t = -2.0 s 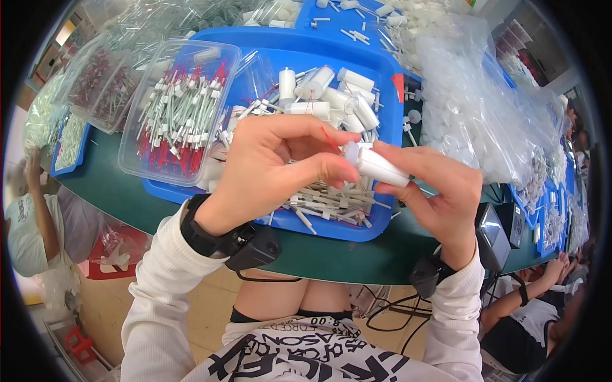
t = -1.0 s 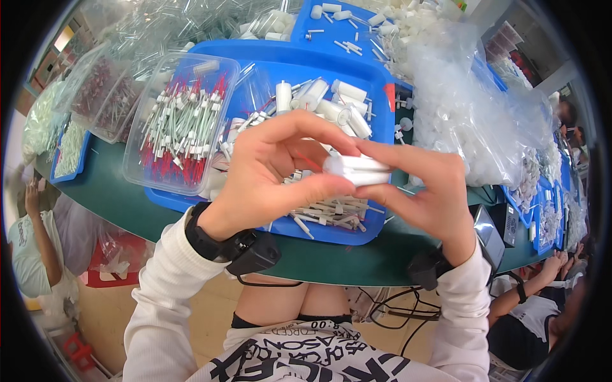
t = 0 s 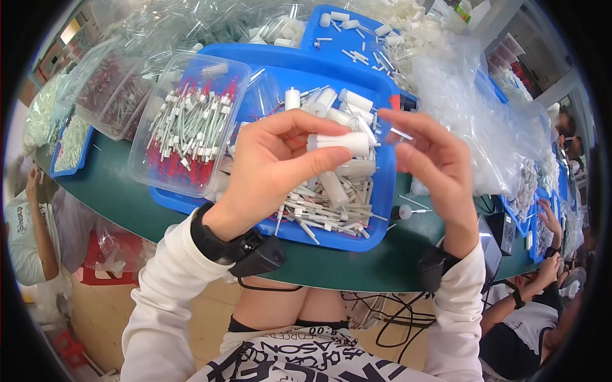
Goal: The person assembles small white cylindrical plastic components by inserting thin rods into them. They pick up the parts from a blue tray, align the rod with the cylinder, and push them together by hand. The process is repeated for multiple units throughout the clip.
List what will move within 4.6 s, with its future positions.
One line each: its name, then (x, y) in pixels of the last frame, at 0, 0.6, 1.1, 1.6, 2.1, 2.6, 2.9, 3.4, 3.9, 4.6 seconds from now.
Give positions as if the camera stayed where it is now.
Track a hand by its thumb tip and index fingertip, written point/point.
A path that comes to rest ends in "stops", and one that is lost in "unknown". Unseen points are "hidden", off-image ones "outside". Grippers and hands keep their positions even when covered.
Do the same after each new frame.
white cylinder with cap and rod: (339, 144) (342, 153) (359, 149) (371, 161) (376, 170) (376, 170) (376, 173) (378, 168) (377, 175) (383, 165)
clear plastic tube: (400, 136) (387, 157) (390, 156) (378, 163) (380, 171) (380, 171) (380, 174) (381, 169) (380, 176) (385, 167)
left hand: (338, 157)/(343, 130) (342, 163)/(346, 142) (328, 156)/(334, 132) (337, 168)/(350, 146) (334, 171)/(351, 155) (347, 182)/(353, 149) (340, 182)/(355, 155) (350, 177)/(358, 142) (344, 176)/(357, 155) (354, 182)/(369, 143)
right hand: (402, 148)/(389, 117) (382, 175)/(380, 140) (381, 173)/(385, 140) (376, 179)/(373, 152) (370, 183)/(374, 161) (373, 177)/(381, 149) (373, 180)/(381, 153) (367, 181)/(376, 148) (367, 181)/(375, 154) (374, 173)/(384, 142)

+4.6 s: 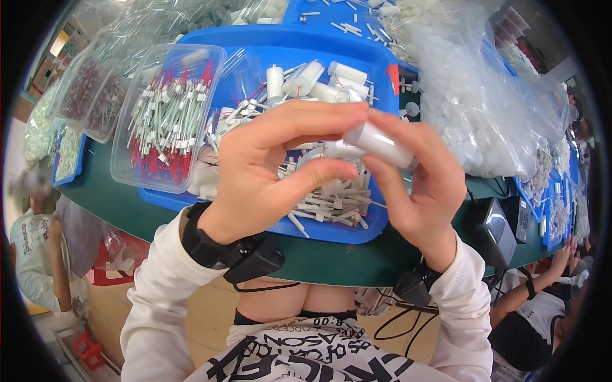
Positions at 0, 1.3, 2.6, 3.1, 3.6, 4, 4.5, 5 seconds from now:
white cylinder with cap and rod: (379, 144) (433, 156) (437, 167) (423, 170) (421, 161) (424, 160) (415, 153) (422, 160)
clear plastic tube: (382, 146) (432, 159) (436, 170) (422, 172) (420, 164) (424, 163) (414, 157) (420, 164)
left hand: (345, 166)/(358, 117) (327, 123)/(346, 100) unknown
right hand: (370, 153)/(379, 115) (454, 115)/(434, 164) (455, 136)/(439, 190) (451, 129)/(413, 165) (436, 120)/(426, 164) (439, 120)/(416, 153) (433, 116)/(414, 155) (436, 130)/(424, 171)

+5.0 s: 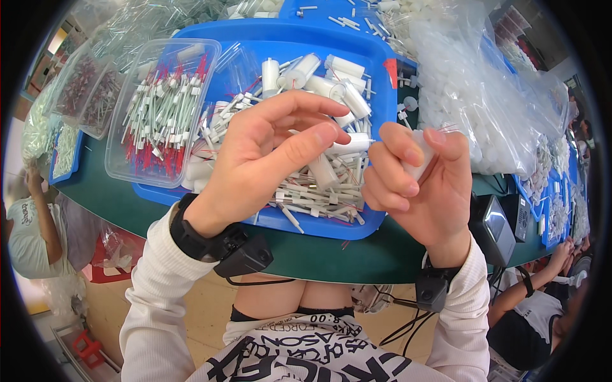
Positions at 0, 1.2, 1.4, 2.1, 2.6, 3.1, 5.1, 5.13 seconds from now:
white cylinder with cap and rod: (419, 155) (356, 136) (352, 123) (323, 96) (307, 97) (289, 100) stops
clear plastic tube: (417, 159) (360, 137) (356, 123) (326, 96) (310, 97) (292, 100) stops
white slotted cylinder: hidden hidden hidden hidden hidden hidden (429, 11) (430, 31)
right hand: (433, 124)/(420, 166) (386, 180)/(402, 93) (408, 136)/(403, 120) (427, 148)/(437, 130) (406, 261)/(430, 244) (409, 70)/(403, 55) (425, 22)/(423, 16) (433, 36)/(427, 31)

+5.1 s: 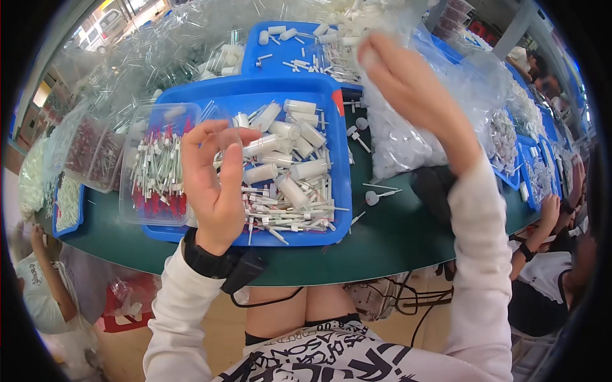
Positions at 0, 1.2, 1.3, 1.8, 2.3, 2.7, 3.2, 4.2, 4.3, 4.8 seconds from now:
translucent cap with thin rod: (374, 198) (282, 157) (276, 151) (271, 146) (296, 167) (292, 174) (296, 183) (286, 173) (277, 165) (263, 149)
white slotted cylinder: (367, 58) (350, 144) (340, 142) (351, 137) (340, 159) (323, 162) (318, 174) (308, 166) (303, 163) (290, 151)
clear plastic tube: (228, 141) (238, 174) (234, 173) (229, 169) (240, 165) (249, 162) (259, 158) hidden hidden (333, 156)
left hand: (229, 146)/(227, 120) (284, 172)/(252, 169) (280, 168)/(248, 165) (274, 158)/(242, 160) (284, 158)/(262, 163) (282, 156)/(281, 173) (294, 178)/(281, 178) (305, 185)/(289, 146) (293, 176)/(285, 143) (273, 154)/(276, 136)
right hand: (369, 63)/(366, 58) (352, 159)/(341, 132) (347, 156)/(337, 133) (353, 153)/(348, 127) (340, 172)/(341, 144) (340, 171)/(337, 146) (331, 183)/(331, 166) (385, 131)/(373, 110) (366, 140)/(347, 123) (330, 172)/(320, 139)

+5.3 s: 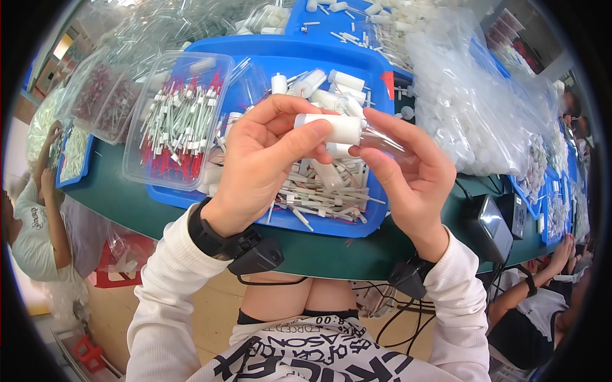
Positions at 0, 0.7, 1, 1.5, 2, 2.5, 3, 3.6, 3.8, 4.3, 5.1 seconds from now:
translucent cap with thin rod: (300, 124) (334, 140) (335, 137) (336, 155) (336, 147) (337, 144) (340, 145) (344, 146) (340, 144) (351, 146) (366, 129)
white slotted cylinder: (334, 129) (364, 147) (365, 139) (364, 156) (367, 156) (366, 155) (368, 153) (370, 155) (371, 152) (377, 151) (370, 144)
clear plastic tube: (384, 141) (369, 148) (367, 139) (367, 157) (368, 157) (367, 156) (369, 153) (372, 156) (372, 152) (379, 151) (370, 144)
left hand: (316, 127)/(317, 111) (330, 156)/(334, 122) (329, 152)/(335, 121) (328, 166)/(332, 124) (326, 167)/(331, 132) (322, 161)/(334, 137) (326, 165)/(334, 132) (327, 160)/(336, 129) (328, 165)/(333, 134) (332, 170)/(343, 140) (344, 168)/(344, 95)
right hand: (362, 156)/(370, 116) (362, 160)/(371, 129) (363, 155)/(364, 132) (363, 170)/(362, 144) (364, 167)/(372, 137) (360, 166)/(368, 136) (357, 168)/(361, 135) (363, 166)/(370, 134) (367, 168)/(369, 129) (371, 169)/(375, 131) (368, 161)/(366, 131)

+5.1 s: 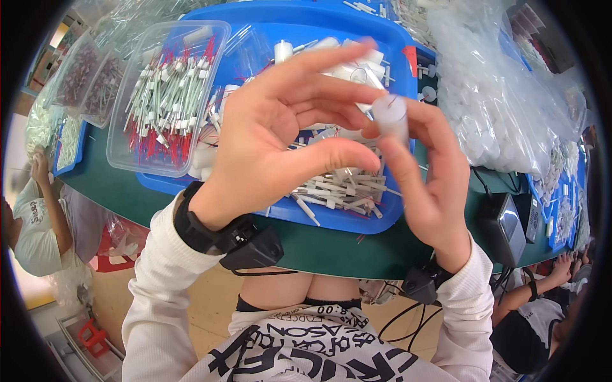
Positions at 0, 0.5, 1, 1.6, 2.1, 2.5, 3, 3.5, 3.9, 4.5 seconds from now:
translucent cap with thin rod: (389, 108) (462, 129) (445, 135) (416, 133) (426, 125) (327, 133) (349, 130) (349, 130) (349, 130) hidden
white slotted cylinder: (393, 126) (453, 148) (432, 150) (419, 151) (434, 145) (353, 132) (374, 132) (374, 132) (374, 132) hidden
clear plastic tube: (393, 127) (453, 149) (432, 151) (419, 152) (434, 146) (355, 132) (375, 132) (375, 132) (375, 132) hidden
translucent cap with thin rod: (426, 103) (426, 103) (426, 103) hidden hidden hidden (423, 81) (418, 123) (433, 74) (361, 139)
left hand: (361, 155)/(366, 64) (348, 134)/(356, 85) (347, 130)/(359, 101) (348, 133)/(358, 102) (330, 109)/(344, 82) (278, 61)/(286, 36) (289, 73)/(308, 86) (329, 105)/(350, 77) (319, 87)/(333, 64) (348, 159)/(366, 115)
right hand: (389, 147)/(388, 110) (474, 106)/(455, 155) (459, 113)/(431, 156) (413, 161)/(410, 117) (410, 143)/(428, 111) (394, 137)/(380, 86) (437, 85)/(441, 82) (420, 87)/(392, 108) (435, 91)/(439, 103) (366, 165)/(376, 161)

